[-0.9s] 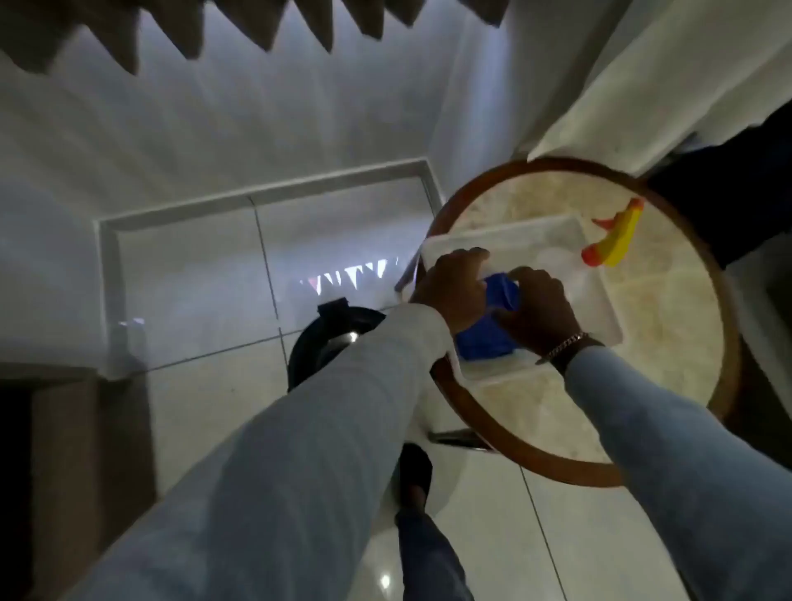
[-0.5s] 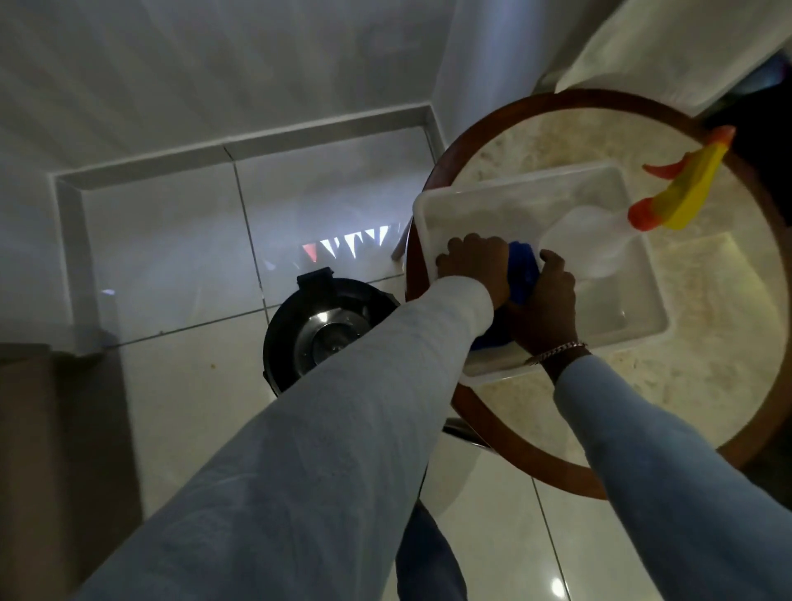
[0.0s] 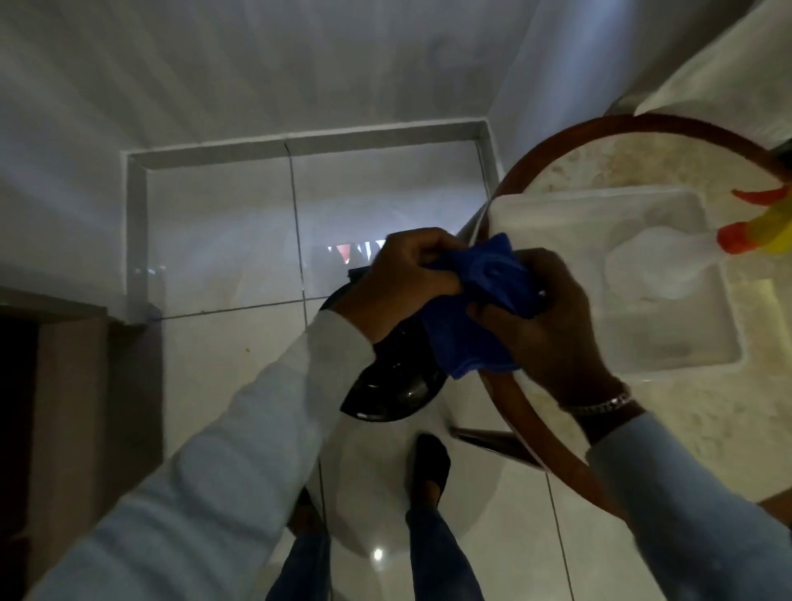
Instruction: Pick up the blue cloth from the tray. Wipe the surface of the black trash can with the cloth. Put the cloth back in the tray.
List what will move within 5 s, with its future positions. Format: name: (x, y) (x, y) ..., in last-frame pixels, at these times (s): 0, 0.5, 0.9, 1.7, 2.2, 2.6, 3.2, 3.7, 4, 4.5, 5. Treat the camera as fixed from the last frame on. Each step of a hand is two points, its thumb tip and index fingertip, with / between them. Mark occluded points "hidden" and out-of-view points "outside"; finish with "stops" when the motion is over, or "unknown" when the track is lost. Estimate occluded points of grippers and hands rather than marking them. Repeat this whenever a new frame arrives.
blue cloth: (480, 304) (399, 334) (387, 334) (386, 320) (388, 331) (387, 369) (367, 380) (397, 384) (358, 378) (429, 383) (547, 337)
left hand: (463, 284)/(468, 261) (346, 402)/(340, 318) (348, 393)/(349, 306) (347, 391)/(348, 309) (348, 391)/(348, 310) (340, 378)/(353, 303) (334, 364)/(379, 293) (333, 367)/(380, 294) (333, 352)/(378, 295) (345, 365)/(372, 307) (527, 331)/(530, 313)
right hand: (474, 305)/(497, 267) (398, 328)/(421, 297) (359, 350)/(383, 312) (356, 323)/(377, 301) (358, 339)/(374, 314) (368, 394)/(371, 365) (359, 411)/(333, 391) (383, 412)/(363, 394) (337, 402)/(325, 386) (417, 411)/(417, 384) (555, 330)/(580, 288)

